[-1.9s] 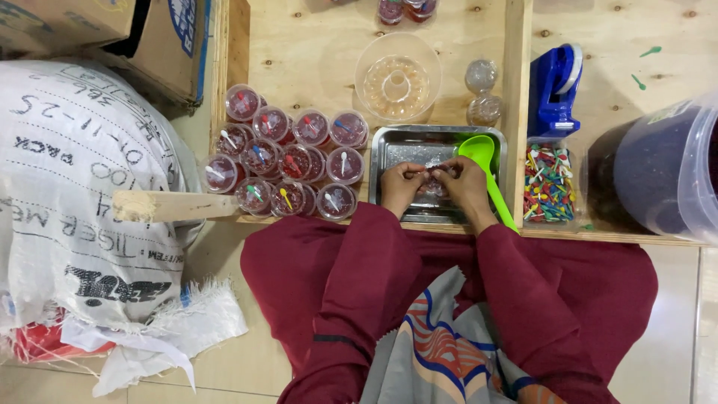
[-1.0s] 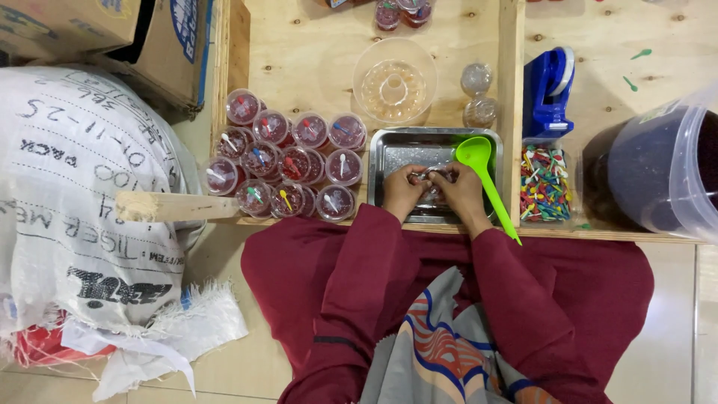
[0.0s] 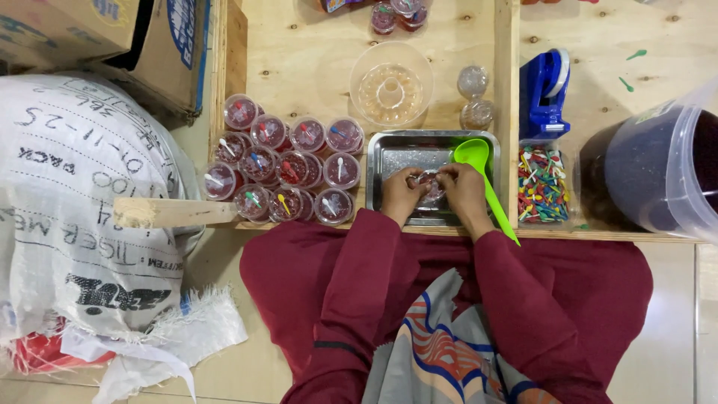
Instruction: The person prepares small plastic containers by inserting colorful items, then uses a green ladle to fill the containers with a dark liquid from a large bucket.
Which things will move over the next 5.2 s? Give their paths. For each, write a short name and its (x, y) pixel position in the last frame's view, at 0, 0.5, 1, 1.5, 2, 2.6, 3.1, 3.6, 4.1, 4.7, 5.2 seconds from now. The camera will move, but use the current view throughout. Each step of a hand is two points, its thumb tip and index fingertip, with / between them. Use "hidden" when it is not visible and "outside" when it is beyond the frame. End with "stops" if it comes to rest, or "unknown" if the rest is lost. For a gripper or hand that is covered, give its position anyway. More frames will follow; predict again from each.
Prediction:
tiny white plastic spoon: hidden hidden hidden hidden hidden hidden (542, 174) (443, 176) (430, 178) stops
left hand: (431, 189)/(424, 175) (431, 186)/(426, 171) (432, 186)/(427, 171) (430, 177)/(422, 159) (518, 181)/(527, 173) (530, 188)/(552, 164) (544, 179)/(546, 170) (439, 180)/(436, 164) (417, 193)/(422, 178) stops
right hand: (438, 176)/(440, 172) (443, 177)/(443, 174) (432, 184)/(440, 174) (460, 186)/(466, 173) (562, 181)/(562, 175) (530, 176)/(534, 169) (542, 188)/(544, 179) (457, 183)/(457, 184) (437, 185)/(440, 187) (442, 182)/(445, 185) (463, 177)/(463, 173)

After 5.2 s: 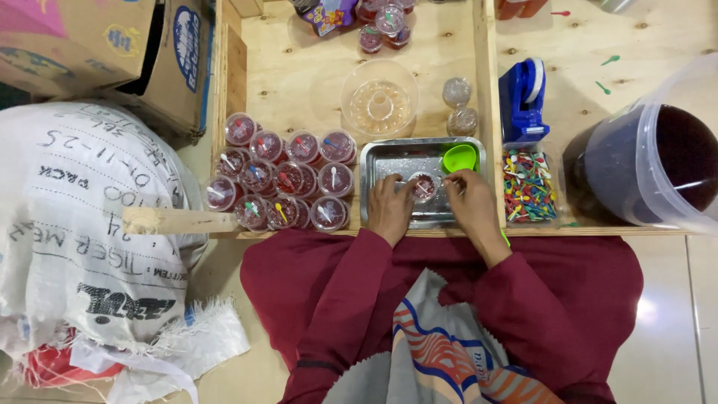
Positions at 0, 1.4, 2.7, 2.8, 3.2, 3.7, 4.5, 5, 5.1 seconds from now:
piece of clear tape: hidden (529, 130) (510, 149) (501, 154) (438, 171) (417, 182) (418, 188) stops
left hand: (410, 199)/(414, 185) (518, 162)/(521, 132) (515, 152)/(509, 144) (503, 157)/(498, 151) (432, 170)/(427, 167) (401, 184)/(393, 174) (422, 199)/(413, 183) stops
right hand: (448, 182)/(448, 179) (537, 121)/(535, 131) (514, 151)/(513, 153) (503, 155)/(503, 157) (446, 175)/(446, 173) (434, 183)/(436, 182) (428, 192)/(432, 187) (426, 192)/(430, 180) (424, 194)/(428, 180)

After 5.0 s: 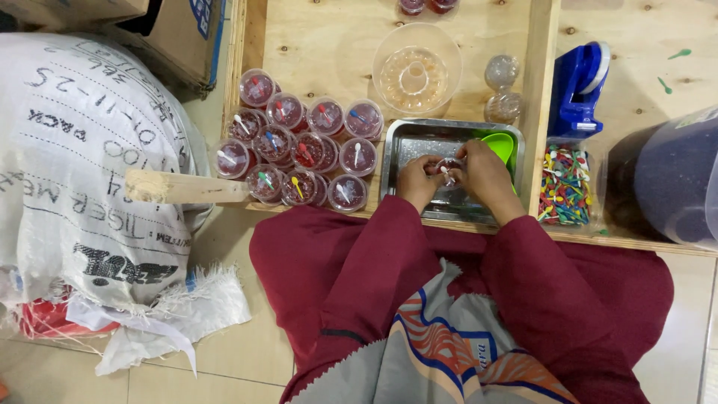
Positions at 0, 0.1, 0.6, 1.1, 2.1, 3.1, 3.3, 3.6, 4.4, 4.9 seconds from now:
small lidded cup of dark red liquid: (448, 172) (448, 173) (446, 177) (445, 178) (447, 178) (434, 154) (402, 130) (325, 98) (279, 108) (274, 107)
tiny white plastic spoon: (447, 172) (447, 172) (446, 175) (444, 176) (446, 174) (429, 151) (397, 127) (317, 97) (270, 107) (265, 108)
left hand: (449, 179)/(443, 163) (449, 179)/(443, 163) (445, 179)/(443, 162) (446, 180)/(442, 164) (438, 172)/(438, 163) (406, 158)/(403, 134) (330, 127)/(324, 101) (235, 133)/(226, 108) (246, 134)/(245, 114) (247, 136)/(245, 114)
right hand: (454, 173)/(460, 160) (452, 175)/(458, 160) (451, 177)/(458, 171) (444, 178)/(454, 170) (451, 174)/(453, 168) (441, 150)/(443, 142) (405, 123)/(405, 117) (318, 94)/(320, 84) (275, 107)/(276, 98) (277, 105)/(276, 96)

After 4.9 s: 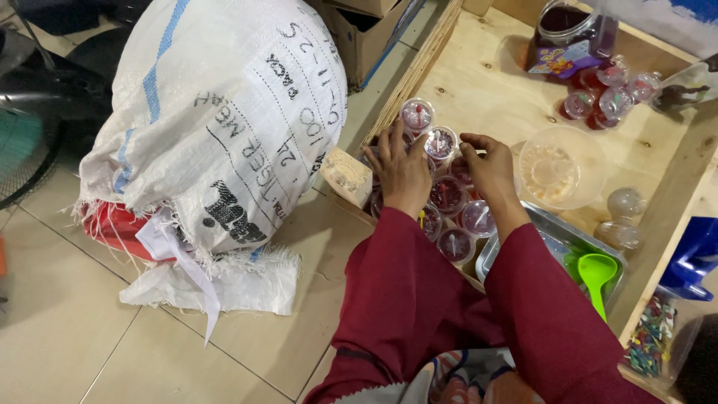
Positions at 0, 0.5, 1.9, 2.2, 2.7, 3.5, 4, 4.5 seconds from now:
clear plastic cup with hinged lid: hidden hidden hidden hidden (633, 235) (696, 254) (715, 257) (715, 257)
stack of clear plastic cups: (617, 235) (617, 235) (617, 235) (616, 234) (613, 236) (652, 241) (624, 237) (624, 234)
left hand: (421, 160)/(426, 140) (458, 163)/(464, 143) (608, 260)/(621, 218) (602, 257)/(618, 217) (607, 258)/(613, 222) (676, 255)/(667, 249) (628, 237)/(629, 231) (624, 240)/(631, 218)
right hand: (460, 146)/(459, 138) (538, 199)/(537, 188) (629, 242)/(639, 226) (634, 237)/(637, 228) (633, 240)/(645, 222) (704, 272)/outside (713, 273)/outside (709, 272)/outside

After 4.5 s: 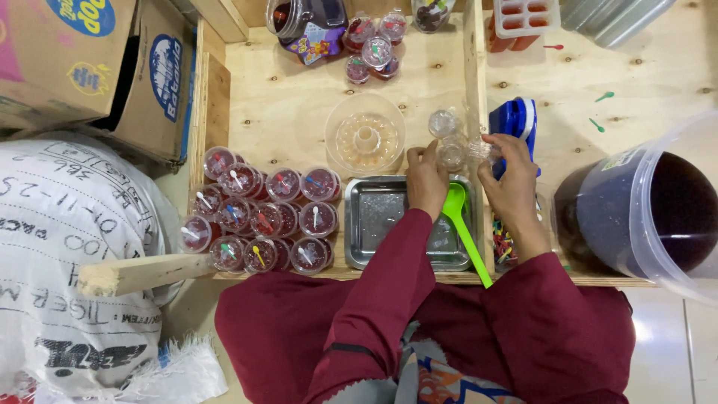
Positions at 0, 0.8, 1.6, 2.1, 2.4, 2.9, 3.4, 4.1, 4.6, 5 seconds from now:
green ladle: (455, 212) (455, 212) (455, 212) (442, 216) (441, 209) (444, 233) (489, 217) (642, 214) (661, 179) (650, 234)
clear plastic cup with hinged lid: (480, 150) (477, 184) (420, 274) (398, 263) (394, 259) (394, 260) (393, 258) (691, 216) (705, 194) (710, 196)
left hand: (440, 165)/(435, 143) (467, 217)/(456, 173) (428, 293)/(420, 253) (404, 273)/(396, 241) (398, 268)/(389, 238) (401, 267)/(389, 234) (409, 269)/(392, 235) (705, 257)/(703, 185) (716, 228)/(712, 163) (717, 229)/(715, 166)
right hand: (487, 164)/(484, 138) (504, 186)/(487, 163) (439, 260)/(440, 265) (473, 274)/(484, 263) (472, 275)/(485, 266) (481, 264)/(484, 257) (575, 295)/(563, 279) outside/(710, 241) (698, 209)/(684, 199) (697, 241)/(673, 238)

